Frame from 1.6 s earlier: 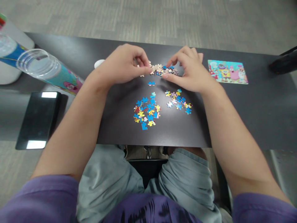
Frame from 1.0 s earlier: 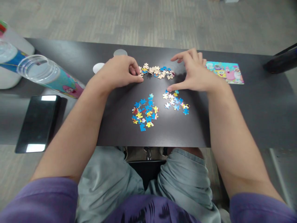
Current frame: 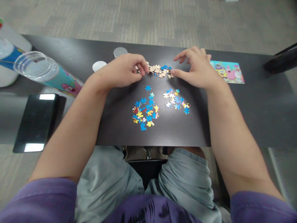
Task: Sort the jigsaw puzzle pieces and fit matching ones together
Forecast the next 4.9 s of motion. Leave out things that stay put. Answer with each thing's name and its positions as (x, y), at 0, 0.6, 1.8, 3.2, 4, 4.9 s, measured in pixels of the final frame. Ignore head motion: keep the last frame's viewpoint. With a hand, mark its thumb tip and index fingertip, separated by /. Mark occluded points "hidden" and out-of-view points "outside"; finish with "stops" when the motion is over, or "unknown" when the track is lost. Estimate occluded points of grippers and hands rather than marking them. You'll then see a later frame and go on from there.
pink puzzle piece: (170, 76) (166, 83) (151, 97) (149, 101) stops
light blue patterned puzzle piece: hidden hidden hidden (146, 79) (147, 85) (142, 101)
left hand: (142, 82)/(146, 75) (156, 90)/(151, 83) (150, 78)/(144, 77) (141, 82)/(142, 79) (146, 86)/(143, 84) (142, 95)/(141, 87)
right hand: (168, 71)/(172, 63) (165, 80)/(166, 71) (150, 95)/(154, 81) (161, 77)/(162, 74) stops

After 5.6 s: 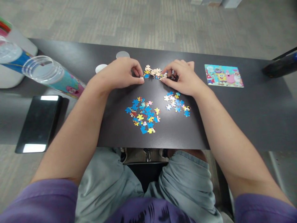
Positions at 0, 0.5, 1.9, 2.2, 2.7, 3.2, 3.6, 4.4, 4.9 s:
orange-yellow puzzle piece: (142, 78) (144, 83) (146, 100) stops
blue and yellow puzzle piece: (147, 76) (147, 76) (147, 77) (144, 97) stops
pale pink puzzle piece: hidden hidden hidden hidden hidden (152, 72) (152, 81) (163, 94) (163, 94)
left hand: (143, 83)/(139, 79) (147, 89)/(140, 83) (146, 77)/(141, 74) (145, 78)/(140, 76) (151, 88)/(142, 81) (154, 72)/(148, 73) (149, 76)/(144, 76) (157, 90)/(155, 83) (153, 86)/(154, 80)

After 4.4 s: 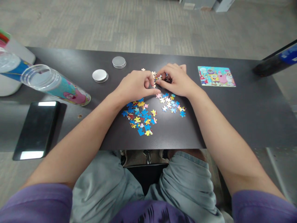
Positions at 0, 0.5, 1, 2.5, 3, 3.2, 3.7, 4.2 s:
cream puzzle piece: hidden (151, 84) (148, 88) (160, 97) stops
left hand: (153, 92)/(150, 86) (149, 89)/(150, 83) (142, 93)/(146, 87) (153, 85)/(148, 84) (150, 85)/(146, 83) (148, 85)/(147, 79) (151, 81)/(150, 82) (143, 85)/(144, 85)

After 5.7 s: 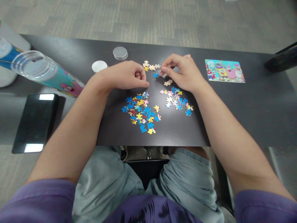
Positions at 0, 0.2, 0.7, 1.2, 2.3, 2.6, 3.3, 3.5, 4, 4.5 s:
blue puzzle piece: (156, 75) (156, 75) (156, 75) (156, 75) (156, 75) (156, 75) (156, 75) (156, 76) (155, 77) (160, 83)
orange and blue puzzle piece: hidden (160, 73) (158, 71) (156, 79) (158, 88) (158, 88) (158, 88) (157, 89) (159, 86) hidden
left hand: (146, 87)/(141, 85) (146, 81)/(140, 78) (154, 71)/(149, 71) (151, 81)/(148, 81) (152, 85)/(150, 87) (151, 84)/(150, 85) (150, 79)/(153, 75) (149, 79)/(153, 76) (149, 78)/(157, 77) (154, 85)/(161, 82)
right hand: (157, 69)/(159, 71) (156, 72)/(159, 73) (155, 77)/(161, 70) (156, 70)/(160, 68) (167, 77)/(171, 77) (165, 81)/(166, 76) (159, 82)/(161, 79) (155, 87)/(153, 85) (156, 84)/(163, 84) (169, 87)/(173, 83)

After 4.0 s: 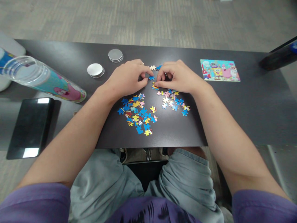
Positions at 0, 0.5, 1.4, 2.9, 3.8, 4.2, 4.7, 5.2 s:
blue puzzle piece: (151, 78) (155, 84) (161, 88) hidden hidden hidden hidden hidden
left hand: (145, 80)/(153, 78) (150, 87)/(157, 83) (159, 91)/(164, 87) (152, 74)/(155, 73) (152, 76)/(155, 75) (151, 76)/(154, 75) (151, 76)/(153, 77) (146, 69)/(149, 70)
right hand: (152, 85)/(159, 85) (165, 88)/(169, 83) (163, 78)/(172, 77) (166, 95)/(171, 83) (162, 94)/(174, 78) (162, 95)/(170, 79) (164, 93)/(161, 88) (175, 80)/(172, 78)

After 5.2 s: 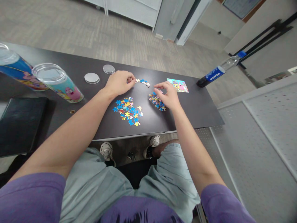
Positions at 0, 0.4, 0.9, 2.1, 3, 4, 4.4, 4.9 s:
blue puzzle piece: hidden hidden hidden (148, 86) (139, 95) hidden hidden hidden
yellow and pink puzzle piece: hidden hidden hidden hidden hidden (136, 90) (136, 92) (148, 94)
left hand: (133, 81)/(134, 82) (128, 78)/(129, 80) (130, 78)/(130, 80) (126, 78)/(124, 77) (124, 77)/(124, 76) (130, 82)/(135, 81) (126, 79)/(130, 77) (126, 80)/(125, 77)
right hand: (153, 90)/(151, 88) (144, 88)/(147, 86) (143, 90)/(142, 89) (148, 86)/(148, 84) (139, 93)/(143, 89) (141, 85)/(142, 85) (137, 91)/(140, 81) (147, 87)/(148, 76)

